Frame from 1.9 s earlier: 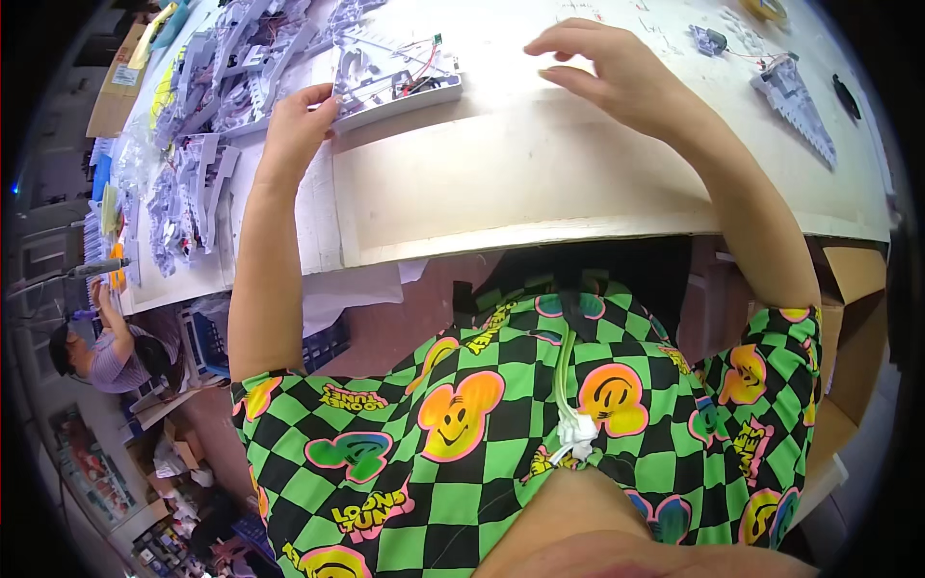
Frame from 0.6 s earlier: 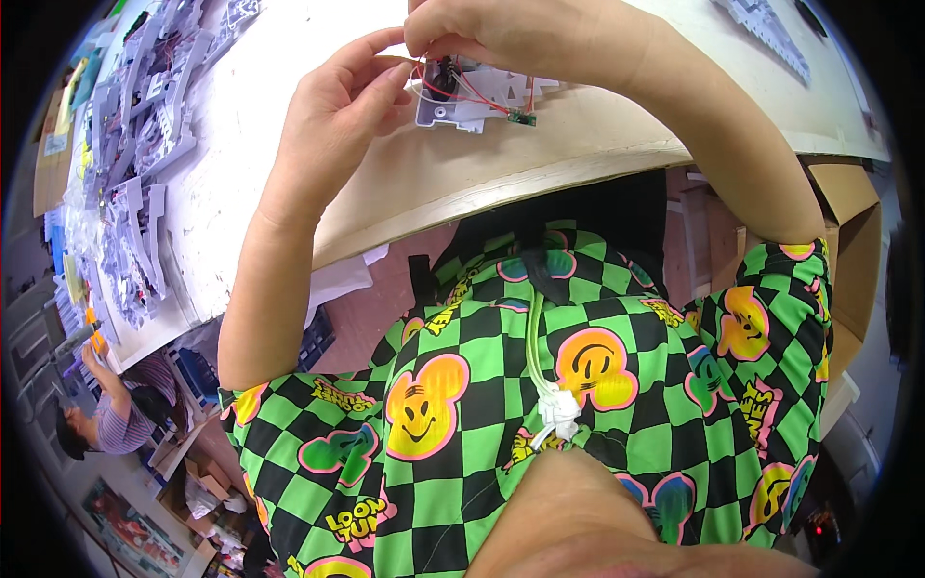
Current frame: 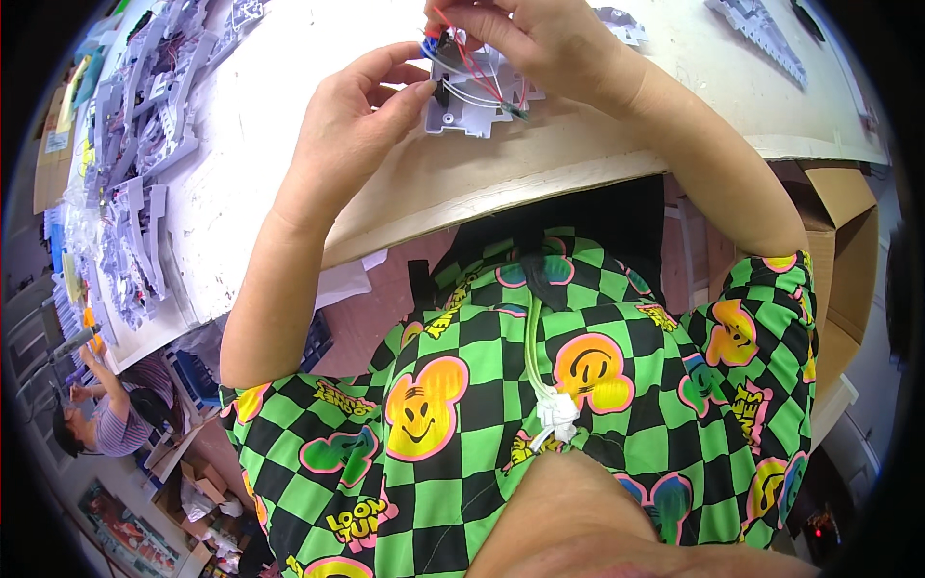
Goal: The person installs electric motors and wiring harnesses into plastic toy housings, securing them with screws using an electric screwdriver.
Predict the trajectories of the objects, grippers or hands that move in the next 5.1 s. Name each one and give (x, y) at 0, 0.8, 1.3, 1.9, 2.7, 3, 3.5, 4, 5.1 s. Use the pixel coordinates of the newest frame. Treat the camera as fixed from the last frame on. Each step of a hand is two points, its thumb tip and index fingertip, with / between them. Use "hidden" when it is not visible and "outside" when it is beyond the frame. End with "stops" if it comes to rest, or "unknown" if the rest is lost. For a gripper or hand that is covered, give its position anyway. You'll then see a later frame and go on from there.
gray triangular toothed housing with wiring: (484, 87) (487, 76) (559, 28) outside stops
small motor with blue cap: (432, 45) (331, 45) outside outside outside outside outside outside outside
small gray gearbox half: hidden hidden hidden hidden hidden outside (365, 10) (385, 16) (407, 25)
small gray gearbox half: hidden hidden hidden hidden hidden outside (312, 3) (288, 1) (288, 1)
left hand: (431, 89)/(432, 56) (354, 61)/(343, 28) (388, 15)/outside outside outside (335, 10)/outside (317, 24)/outside (352, 23)/(354, 7) (382, 50)/(386, 6)
right hand: (451, 18)/(447, 15) (488, 33)/(462, 10) outside outside outside outside outside outside outside

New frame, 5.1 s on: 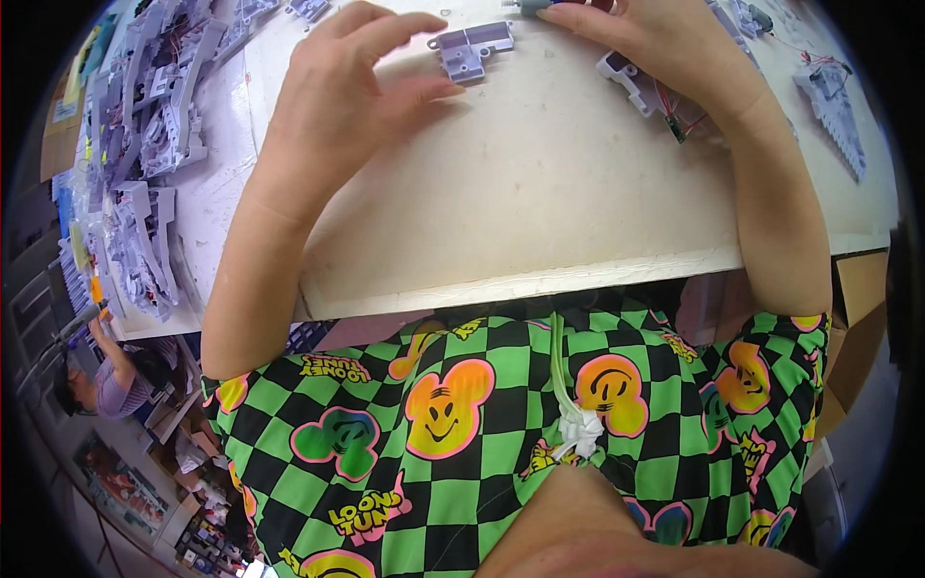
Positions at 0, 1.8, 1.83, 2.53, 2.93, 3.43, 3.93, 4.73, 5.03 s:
small motor with blue cap: (532, 6) (499, 35) (500, 34) (508, 35) (510, 31) (509, 30) (515, 29) (515, 28) (522, 30)
small gray gearbox half: (468, 52) (478, 63) (478, 62) (482, 64) (486, 60) (486, 58) (494, 57) stops
left hand: (435, 81)/(443, 23) (475, 93)/(473, 37) (476, 92)/(474, 37) (469, 88)/(503, 40) (478, 84)/(505, 35) (471, 83)/(500, 23) (487, 79)/(514, 31) stops
right hand: (563, 14)/outside (530, 44)/(534, 27) (531, 44)/(534, 26) (565, 38)/(563, 33) (570, 35)/(580, 35) (569, 32)/(576, 32) (581, 25)/(582, 15) (589, 29)/(594, 32) (574, 32)/(571, 25)

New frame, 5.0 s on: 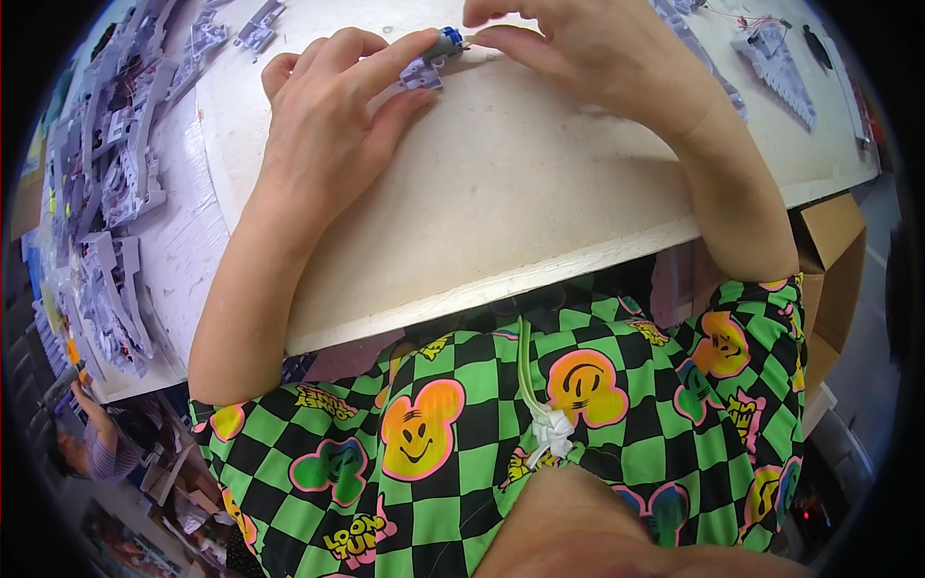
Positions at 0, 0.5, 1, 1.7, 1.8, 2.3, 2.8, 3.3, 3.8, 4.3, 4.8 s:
small motor with blue cap: (445, 43) (447, 43) (479, 36) stops
small gray gearbox half: (421, 74) (434, 60) (487, 54) (487, 54) (487, 54) (487, 54) (487, 54) (487, 54) (487, 54) (487, 54) (467, 101)
small white gear: hidden hidden hidden hidden hidden hidden hidden hidden outside outside (380, 54)
left hand: (419, 96)/(436, 45) (431, 87)/(445, 27) outside outside outside outside outside outside outside outside (337, 70)/(362, 54)
right hand: (491, 37)/(488, 30) (514, 24)/(515, 17) unknown

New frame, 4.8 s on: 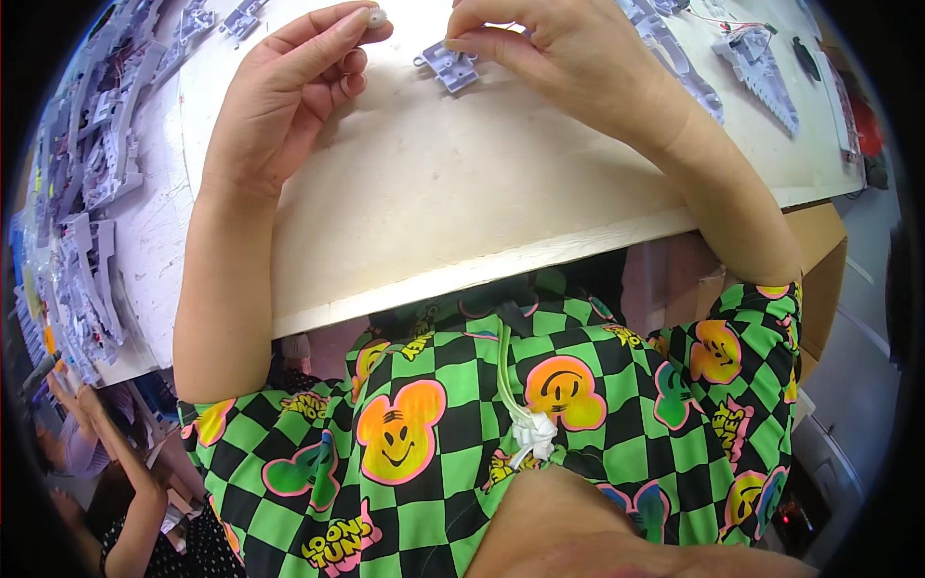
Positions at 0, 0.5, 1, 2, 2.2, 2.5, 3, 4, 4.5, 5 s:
small gray gearbox half: (451, 68) (456, 66) (451, 72) (442, 71) (440, 71) (434, 78) (452, 71) (452, 71) (442, 60) (443, 63)
small white gear: (376, 17) (381, 27) (378, 30) (371, 32) (370, 33) (368, 34) (411, 50) (436, 30) (449, 38) (445, 49)
left hand: (335, 26)/(359, 17) (351, 26)/(363, 26) (335, 36)/(361, 27) (345, 36)/(358, 33) (347, 36)/(359, 33) (342, 41)/(353, 36) (378, 53)/(401, 41) (390, 36)/(411, 21) (444, 86)/(428, 37) (453, 84)/(438, 41)
right hand: (472, 45)/(467, 35) (464, 52)/(467, 44) (460, 52)/(454, 52) (450, 57)/(447, 51) (450, 55)/(445, 53) (448, 61)/(440, 59) (449, 54)/(434, 31) (453, 30)/(461, 14) (481, 36)/(478, 23) (464, 53)/(457, 41)

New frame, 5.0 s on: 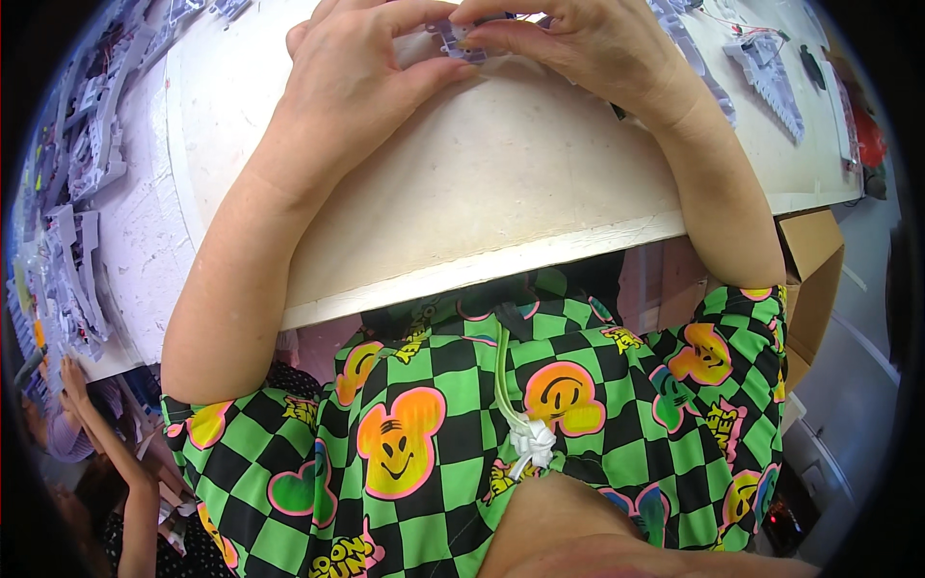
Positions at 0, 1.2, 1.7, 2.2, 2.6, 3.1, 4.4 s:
gray triangular toothed housing with wiring: (682, 51) (682, 51) (689, 48) (734, 101) (784, 156) (783, 115) (790, 107)
small motor with blue cap: hidden (522, 3) outside outside (698, 47) (714, 34) (686, 2)
small gray gearbox half: (460, 43) (505, 19) outside outside (692, 53) (707, 36) (684, 6)
left hand: (467, 69)/(451, 22) (491, 50)/outside (497, 24)/outside (586, 22)/outside (680, 65)/(691, 33) (706, 51)/(705, 21) (752, 206)/(770, 219)
right hand: (482, 35)/(476, 21) (725, 44)/(718, 10) (728, 118)/(741, 83) (759, 179)/(773, 150) (787, 216)/(802, 198) (793, 170)/(804, 152) (759, 325)/(762, 331)

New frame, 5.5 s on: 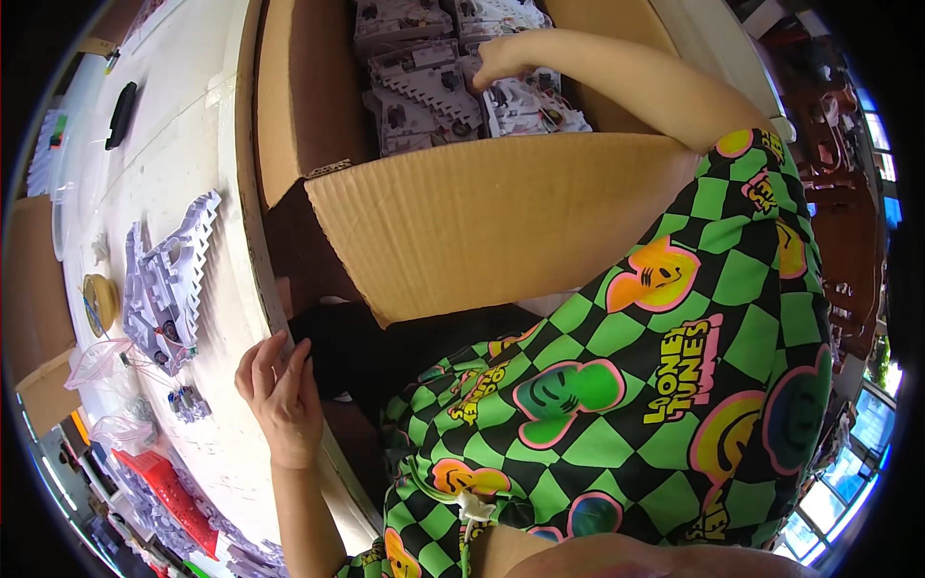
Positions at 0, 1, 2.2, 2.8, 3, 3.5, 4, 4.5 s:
gray triangular toothed housing with wiring: (523, 107) (306, 65) (152, 439) (138, 441) (141, 431) (213, 492) (275, 544) (295, 552)
gray triangular toothed housing with wiring: hidden (550, 79) (506, 85) (450, 5) outside (90, 288) (172, 441) hidden
left hand: (299, 367)/(303, 347) (257, 111)/(263, 78) (169, 510)/(144, 453) (169, 460)/(160, 423) (176, 421)/(175, 386) (232, 553)/(216, 518) outside/(280, 556) (302, 577)/(298, 561)
right hand: (473, 89)/(493, 71) (770, 299)/(765, 277) (522, 58)/(548, 44) (532, 27)/(553, 41) outside/(565, 1) outside/(205, 17) (130, 247)/(156, 242) (193, 458)/(175, 436)

